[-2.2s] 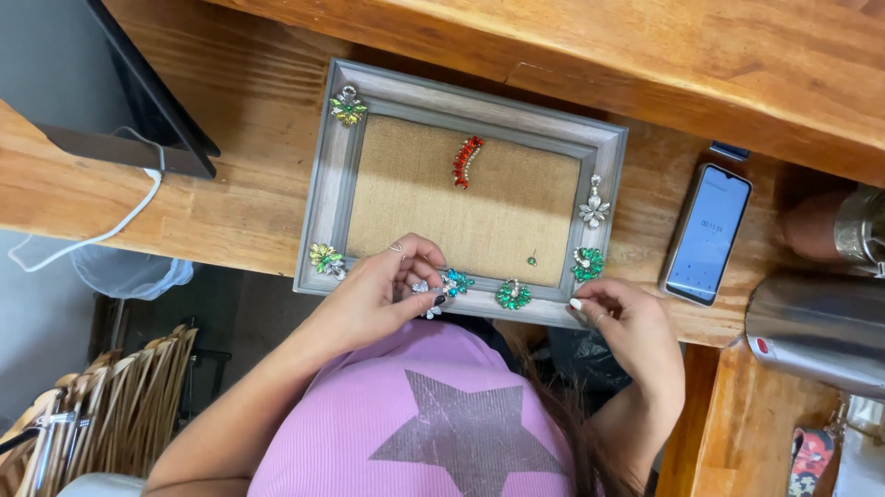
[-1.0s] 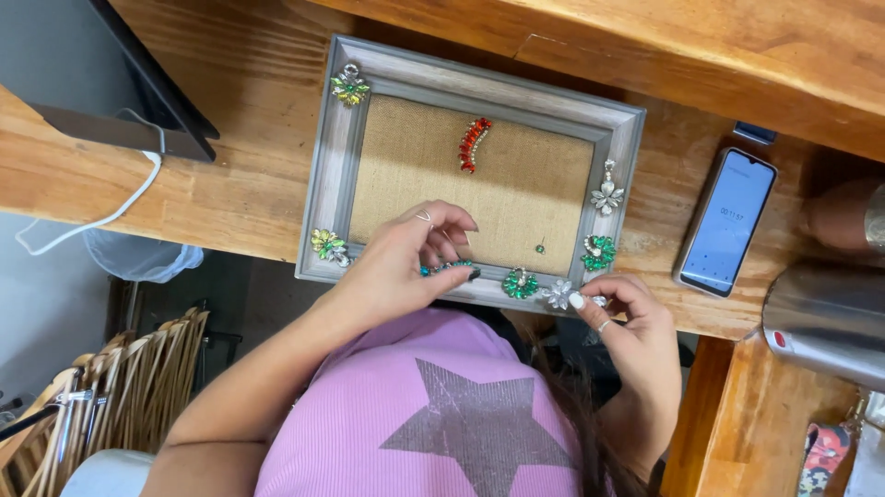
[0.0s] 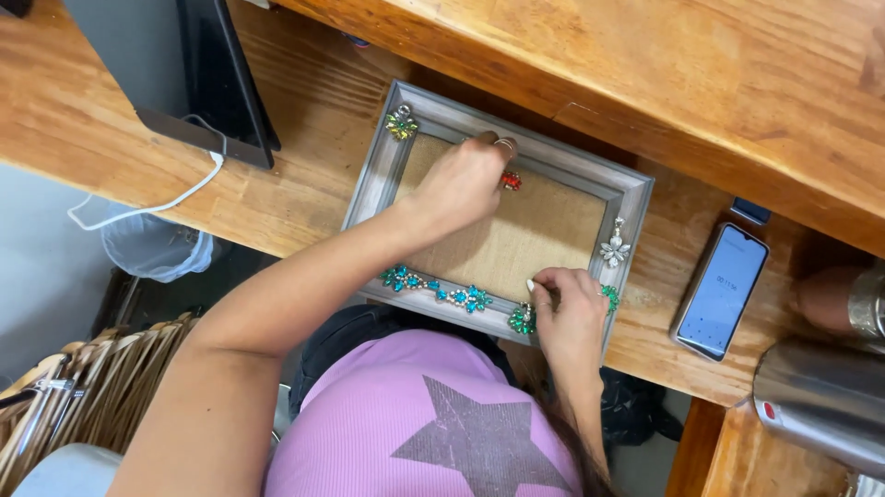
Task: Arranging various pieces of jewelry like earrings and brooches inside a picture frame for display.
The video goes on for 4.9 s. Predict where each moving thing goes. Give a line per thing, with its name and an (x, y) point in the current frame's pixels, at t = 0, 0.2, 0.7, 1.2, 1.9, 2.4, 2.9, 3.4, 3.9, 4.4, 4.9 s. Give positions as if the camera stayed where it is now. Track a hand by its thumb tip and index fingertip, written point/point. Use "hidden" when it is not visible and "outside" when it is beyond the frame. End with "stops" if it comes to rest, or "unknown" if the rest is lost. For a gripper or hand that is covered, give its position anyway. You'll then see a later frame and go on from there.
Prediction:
curved red rhinestone earring: (506, 179) (528, 157) (529, 148) stops
teal chandelier earring: (405, 280) (405, 280) (405, 280) (412, 281) (420, 282) (428, 228) (441, 165) (434, 179) stops
teal chandelier earring: (466, 297) (466, 297) (466, 297) (466, 297) (463, 294) (464, 284) (509, 293) (486, 200) (469, 191) stops
yellow-green crystal earring: (364, 261) (364, 261) (364, 261) (364, 261) (364, 261) (364, 261) (364, 261) (364, 261) (364, 261) (365, 259) (393, 250)
tiny green stud earring: (571, 286) (579, 287) (600, 288) (594, 239) (586, 172) stops
left hand: (491, 176)/(501, 167) (514, 155)/(523, 150) (509, 184)/(524, 137) (450, 268)/(453, 239) (415, 289)/(422, 266) (430, 228)/(429, 220) (434, 172)/(436, 162) (436, 199)/(423, 162) (369, 262)/(359, 219) (358, 272)/(356, 239) (380, 256)/(374, 243)
right hand: (536, 288)/(537, 283) (542, 292)/(549, 282) (574, 272)/(575, 267) (593, 172)/(597, 162) (461, 298)/(461, 284) (468, 290)/(472, 283) (508, 274)/(512, 250) (488, 187)/(488, 165) (474, 173)/(471, 154) (508, 235)/(526, 187) (585, 279)/(598, 256)

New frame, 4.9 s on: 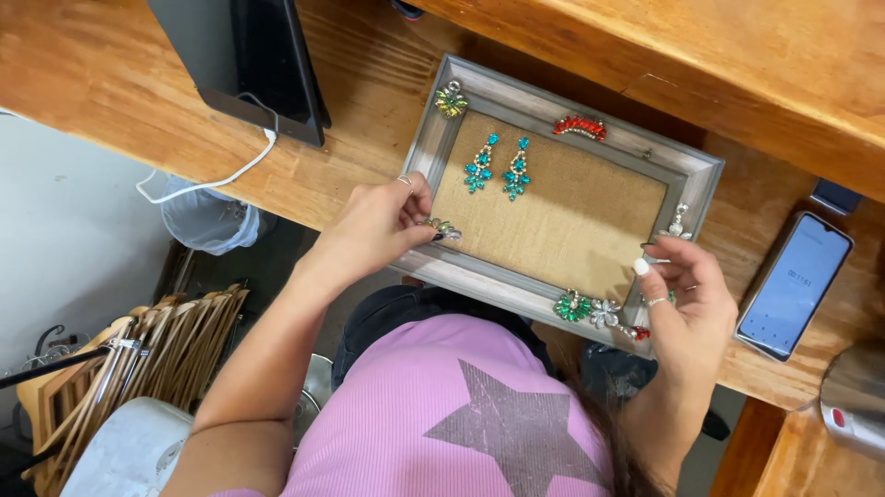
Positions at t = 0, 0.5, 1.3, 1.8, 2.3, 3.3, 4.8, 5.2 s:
yellow-green crystal earring: (441, 229) (465, 207) stops
yellow-green crystal earring: (451, 99) (451, 99) (451, 99) (451, 99) (451, 99) (498, 188) (507, 218) (507, 218)
green fan earring: (573, 306) (573, 306) (572, 303) (528, 243) (502, 225) (509, 225) (540, 241) (540, 241)
white crystal flower earring: (604, 313) (604, 313) (604, 313) (604, 313) (604, 313) (604, 313) (611, 307) (587, 266)
left hand: (428, 235)/(422, 222) (462, 219)/(451, 224) (463, 222)/(448, 220) (462, 213)/(447, 211) (450, 201)/(431, 172) (491, 212)/(500, 211) (503, 265)/(498, 255) (494, 261)/(483, 256)
right hand: (643, 266)/(659, 242) (611, 288)/(622, 271) (567, 313)/(582, 303) (539, 245)/(537, 236) (517, 223)/(516, 212) (522, 238)/(535, 227) (594, 317)/(611, 308) (589, 270)/(596, 257)

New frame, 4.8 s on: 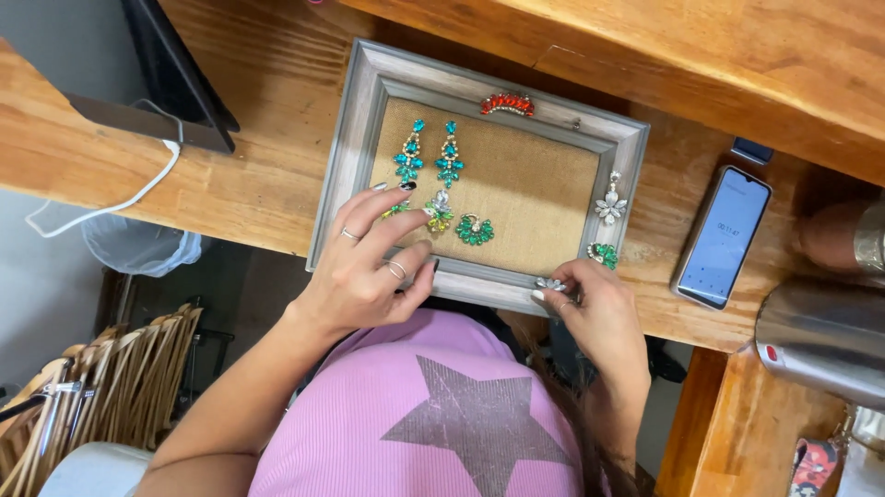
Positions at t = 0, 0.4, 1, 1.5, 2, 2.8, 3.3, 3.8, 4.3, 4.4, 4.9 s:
green fan earring: (603, 255) (603, 255) (603, 255) (603, 255) (579, 265) (547, 250) stops
white crystal flower earring: (553, 286) (524, 250) (517, 209) stops
silver crystal flower earring: (610, 204) (610, 204) (610, 204) (610, 204) (610, 204) (611, 204) (598, 201) (550, 170) stops
small red crystal earring: (588, 303) (588, 303) (588, 303) (588, 303) (588, 303) (588, 303) (588, 303) (588, 303) (584, 305) (583, 297) (578, 259)
left hand: (437, 261)/(430, 250) (425, 259)/(415, 254) (459, 271)/(467, 250) (502, 297)/(520, 243) (480, 281)/(487, 259) (451, 272)/(459, 262) (422, 266)/(422, 257) (426, 261)/(429, 252) (420, 241)/(428, 231) (423, 240)/(431, 231) (422, 249)/(424, 243)
right hand: (542, 295)/(557, 284) (531, 250)/(536, 236) (525, 204)/(526, 192) (624, 239)/(641, 223) (587, 247)/(599, 242) (621, 213)/(634, 203) (611, 182)/(616, 179) (562, 153)/(572, 154) (588, 301)/(595, 285) (580, 308)/(591, 291) (583, 252)/(594, 247)

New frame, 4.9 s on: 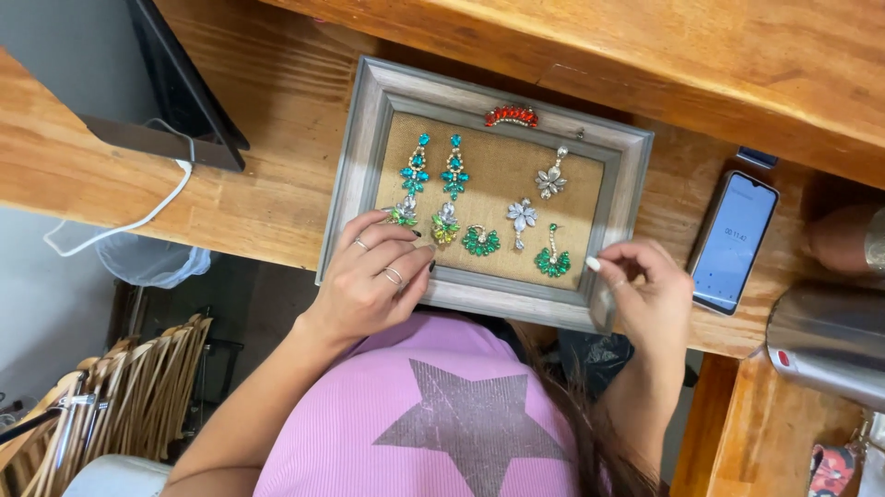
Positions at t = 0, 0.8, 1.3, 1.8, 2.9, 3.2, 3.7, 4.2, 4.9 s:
curved red rhinestone earring: (512, 116) (512, 116) (506, 123) (509, 172) (500, 178) stops
small red crystal earring: (585, 267) (576, 214) stops
tiny green stud earring: (581, 133) hidden hidden hidden (585, 133) (584, 144) (582, 162) (580, 179) (580, 186)
left hand: (431, 262)/(434, 255) (414, 254)/(417, 248) (397, 248)/(398, 242) (389, 246)/(392, 240) (390, 251)/(396, 241) (402, 253)/(410, 243) (409, 253)/(417, 245) (410, 253)/(422, 249) (407, 164)/(401, 138)
right hand: (591, 260)/(602, 255) (544, 131)/(541, 103) (520, 120)/(510, 114) (521, 154)/(503, 164) (595, 141)/(585, 130) (595, 138)/(591, 130) (595, 213)/(602, 211) (580, 186)/(591, 174) (584, 251)/(589, 252)

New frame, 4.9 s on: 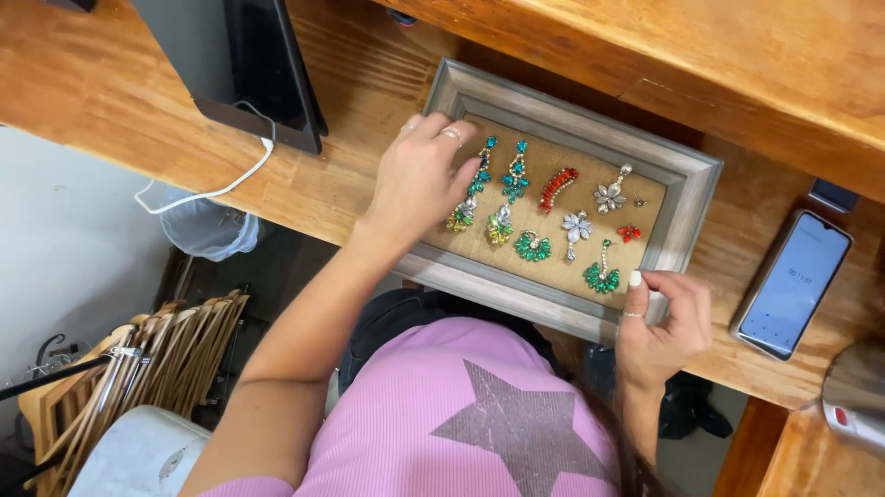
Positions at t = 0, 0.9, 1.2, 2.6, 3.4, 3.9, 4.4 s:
teal chandelier earring: (481, 168) (449, 125) (455, 104) (447, 125) stops
teal chandelier earring: (516, 173) (516, 173) (516, 173) (427, 202) (428, 188) stops
yellow-green crystal earring: (462, 214) (462, 214) (462, 214) (462, 214) (471, 221) (428, 261) (436, 261)
yellow-green crystal earring: (499, 225) (499, 225) (499, 225) (499, 225) (499, 225) (504, 227) (493, 250)
left hand: (473, 164)/(471, 139) (448, 120)/(441, 115) (449, 106)/(447, 107) (433, 186)/(443, 170) (475, 230)/(482, 195) (426, 262)/(434, 247) (430, 253)/(433, 236)
right hand: (638, 270)/(643, 271) (626, 270)/(631, 273) (628, 272)/(629, 277) (621, 269)/(626, 271) (613, 266)/(623, 271) (483, 253)/(511, 223) (509, 256)/(496, 244)

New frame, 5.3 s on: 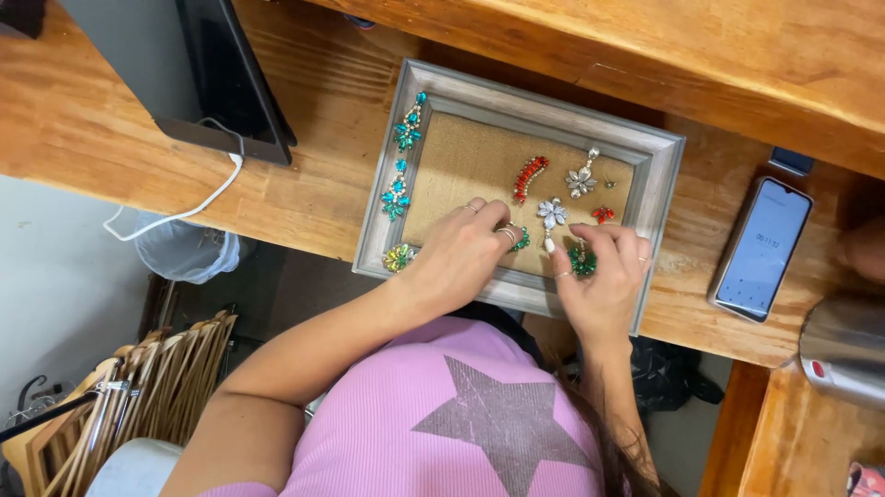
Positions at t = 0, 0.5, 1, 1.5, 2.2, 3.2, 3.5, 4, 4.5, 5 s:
curved red rhinestone earring: (528, 178) (528, 178) (528, 178) (528, 178) (530, 176) (577, 123) (565, 120) (545, 116) stops
green fan earring: (517, 237) (514, 239) (500, 238) (508, 111) (501, 105) stops
green fan earring: (582, 260) (582, 260) (582, 260) (582, 260) (580, 258) (635, 242) (632, 245) stops
white crystal flower earring: (552, 215) (551, 216) (548, 287) (579, 297) stops
silver crystal flower earring: (581, 179) (581, 179) (581, 179) (581, 179) (581, 179) (581, 179) (581, 179) (601, 158) (622, 136) (634, 145)
left hand: (502, 246)/(514, 240) (507, 254)/(514, 226) (491, 257)/(506, 224) (477, 117)/(497, 108) (533, 161)/(527, 128) (563, 115)/(573, 118) (586, 124)/(591, 102) (591, 159)/(592, 148) (614, 109)/(609, 111) (626, 130)/(624, 124)
right hand: (554, 245)/(574, 230) (542, 218)/(563, 197) (566, 286)/(571, 280) (600, 302)/(599, 300) (575, 262)/(594, 261) (622, 230)/(631, 217) (598, 217)/(609, 216) (624, 195)/(632, 189) (647, 182)/(653, 180) (663, 207)/(670, 206)

